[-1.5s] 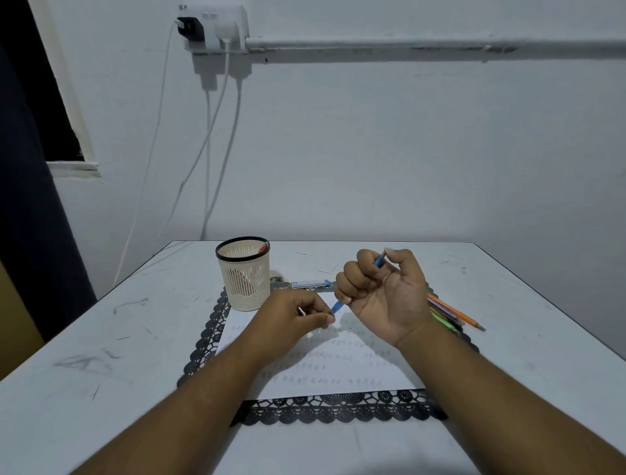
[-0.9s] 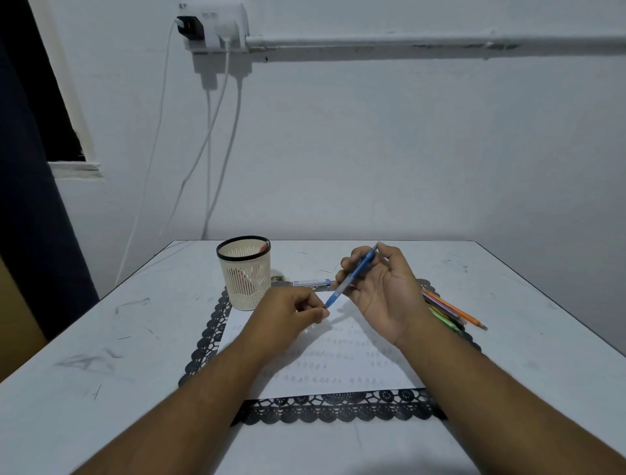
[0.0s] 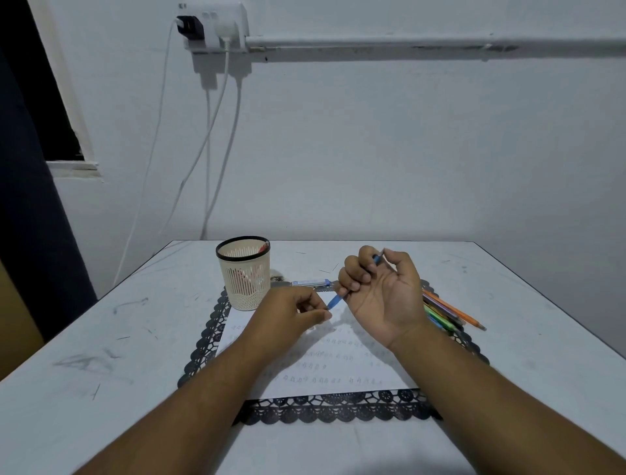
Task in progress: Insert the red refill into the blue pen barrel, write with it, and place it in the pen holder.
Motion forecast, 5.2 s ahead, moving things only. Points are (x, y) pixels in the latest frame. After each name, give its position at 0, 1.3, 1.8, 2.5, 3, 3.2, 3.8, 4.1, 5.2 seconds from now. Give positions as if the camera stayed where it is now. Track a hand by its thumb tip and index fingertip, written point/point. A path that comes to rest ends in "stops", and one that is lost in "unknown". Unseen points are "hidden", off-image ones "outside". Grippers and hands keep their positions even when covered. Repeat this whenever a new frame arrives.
blue mechanical pencil: (355, 281) (365, 277) (367, 277) (358, 269) (415, 260) (406, 272) (343, 292) (288, 293) (282, 294)
left hand: (328, 313)/(327, 316) (329, 311)/(334, 308) (330, 309)/(335, 307) (324, 298)/(327, 303) (293, 304)/(298, 308) (294, 310)/(300, 308) (237, 304)/(246, 318) (238, 313)/(221, 332) (241, 306)/(226, 324)
right hand: (377, 252)/(374, 273) (394, 247)/(386, 268) (395, 251)/(392, 269) (365, 250)/(351, 264) (390, 256)/(385, 260) (376, 282)/(373, 280) (310, 314)/(311, 311) (268, 321)/(268, 314) (264, 318)/(266, 315)

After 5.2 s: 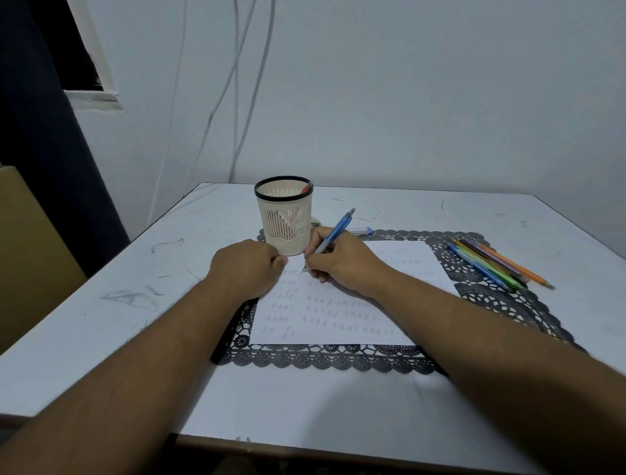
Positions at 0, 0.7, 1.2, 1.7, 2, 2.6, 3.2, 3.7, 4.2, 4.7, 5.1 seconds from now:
blue mechanical pencil: (329, 240) (329, 244) (330, 244) (332, 247) (330, 247) (331, 248) (327, 258) (327, 258) (332, 251) (347, 293) (344, 297)
left hand: (281, 251)/(266, 269) (282, 251)/(264, 270) (282, 251)/(264, 270) (282, 252)/(265, 270) (281, 251)/(264, 270) (280, 251)/(265, 271) (281, 251)/(268, 270) (281, 251)/(266, 270) (280, 251)/(267, 269) (298, 257)/(265, 275) (294, 257)/(265, 272)
right hand: (308, 264)/(311, 261) (308, 269)/(311, 266) (308, 269)/(313, 266) (309, 274)/(313, 271) (310, 274)/(313, 270) (309, 276)/(314, 273) (305, 290)/(310, 284) (307, 290)/(314, 284) (307, 277)/(313, 273) (321, 323)/(323, 320) (318, 328)/(324, 326)

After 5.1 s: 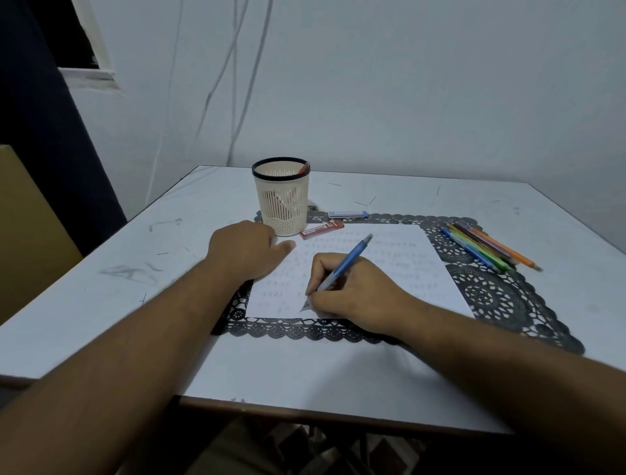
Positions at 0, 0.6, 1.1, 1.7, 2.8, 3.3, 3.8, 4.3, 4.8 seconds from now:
blue mechanical pencil: (337, 272) (351, 254) (356, 249) (351, 248) (356, 249) (368, 238) (380, 222) (365, 159) (297, 153)
white sheet of paper with writing: (349, 271) (351, 263) (356, 251) (351, 249) stops
left hand: (291, 237)/(262, 252) (300, 242)/(262, 250) (310, 242)/(278, 238) (309, 242)/(277, 244) (309, 242)/(277, 245) (305, 235)/(274, 242) (307, 196)/(246, 161) (297, 207)/(260, 172) (299, 209)/(272, 183)
right hand: (312, 301)/(317, 299) (325, 276)/(330, 275) (328, 272)/(325, 270) (326, 271)/(329, 269) (331, 272)/(337, 272) (339, 257)/(347, 252) (367, 226)/(365, 219) (372, 151)/(375, 147) (303, 134)/(298, 135)

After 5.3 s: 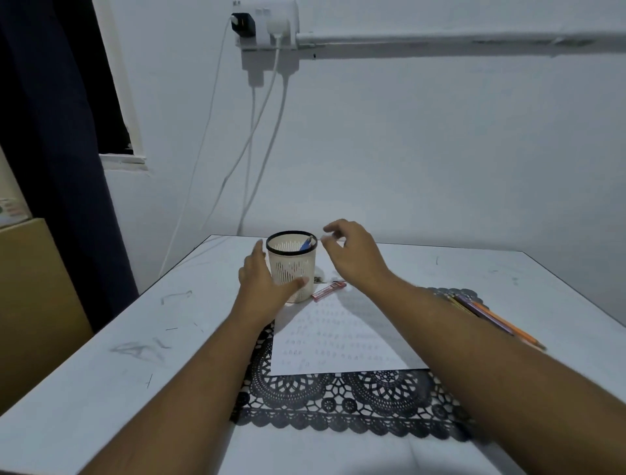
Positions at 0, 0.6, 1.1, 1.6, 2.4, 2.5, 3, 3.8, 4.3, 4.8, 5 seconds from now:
blue mechanical pencil: (474, 327) (474, 327) (474, 327) (475, 328) (365, 333) (361, 332) (357, 329) (348, 327) (345, 321) (346, 317) (347, 315)
white sheet of paper with writing: (352, 326) (364, 327) stops
small pencil end cap: hidden hidden hidden hidden hidden hidden hidden (385, 328) (386, 322) (386, 316) (385, 313)
left hand: (307, 277)/(260, 240) (349, 313)/(335, 328) (347, 314)/(331, 331) (349, 316)/(333, 333) (348, 300)/(344, 302) (357, 323)/(353, 317) (354, 327)/(353, 322) (343, 321)/(343, 326) (339, 317)/(340, 321) (344, 313)/(342, 318) (343, 313)/(342, 318)
right hand: (326, 237)/(325, 232) (360, 321)/(377, 334) (452, 301)/(458, 303) (461, 329)/(482, 323) (361, 324)/(362, 328) (366, 324)/(366, 326) (389, 334)/(391, 332) (388, 327)/(388, 329) (392, 319)/(391, 320) (385, 313)/(386, 320) (385, 311)/(386, 315)

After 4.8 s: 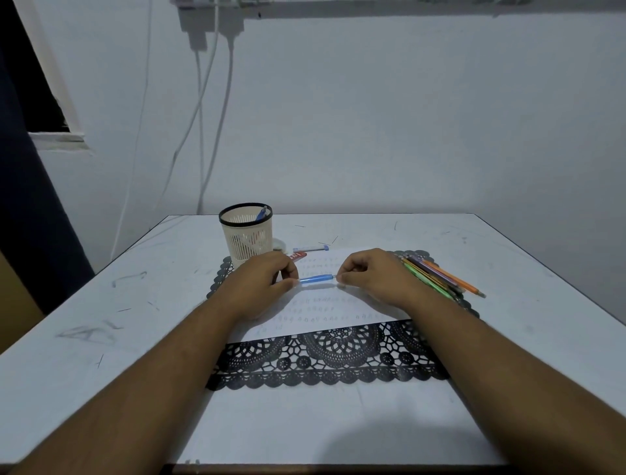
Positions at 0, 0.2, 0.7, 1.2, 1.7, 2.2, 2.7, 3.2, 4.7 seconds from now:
blue mechanical pencil: (299, 281) (300, 280) (302, 279) (299, 279) (320, 297) (334, 296) (316, 290) (327, 289) (327, 289)
left hand: (298, 278)/(295, 282) (297, 278)/(295, 283) (299, 276)/(297, 282) (296, 277)/(294, 282) (311, 295)/(315, 289) (319, 295)/(325, 291) (302, 295)/(302, 289) (305, 266)/(301, 242) (298, 254)/(298, 239)
right hand: (337, 275)/(339, 281) (337, 273)/(339, 277) (342, 270)/(342, 273) (351, 286)/(352, 290) (347, 286)/(350, 289) (329, 258)/(327, 260) (293, 257)/(294, 254) (311, 255)/(310, 255) (323, 253)/(320, 255)

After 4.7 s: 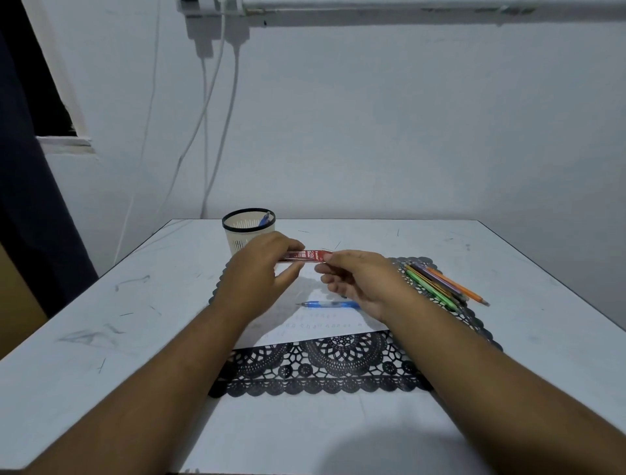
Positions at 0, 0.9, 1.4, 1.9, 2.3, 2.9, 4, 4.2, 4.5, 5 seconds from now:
red and clear lead case: (305, 256) (301, 250) (305, 255) (298, 257) (311, 264) (314, 261) (315, 262) (317, 264) (314, 270) (303, 258)
thin pencil lead: hidden hidden hidden hidden hidden hidden (328, 247) (328, 247) (341, 242) (354, 239)
left hand: (300, 261)/(301, 246) (304, 255)/(305, 244) (310, 261)/(309, 249) (304, 263)/(295, 255) (312, 278)/(311, 262) (313, 280)/(315, 261) (315, 279)/(317, 261) (317, 282)/(318, 264) (317, 284)/(321, 258) (306, 263)/(308, 228)
right hand: (326, 260)/(322, 262) (313, 268)/(304, 272) (316, 270)/(307, 273) (321, 262)/(319, 263) (324, 255)/(327, 257) (334, 248)/(333, 247) (335, 242)/(336, 242) (339, 239)/(340, 238) (360, 224)/(360, 222) (362, 233)/(363, 228)

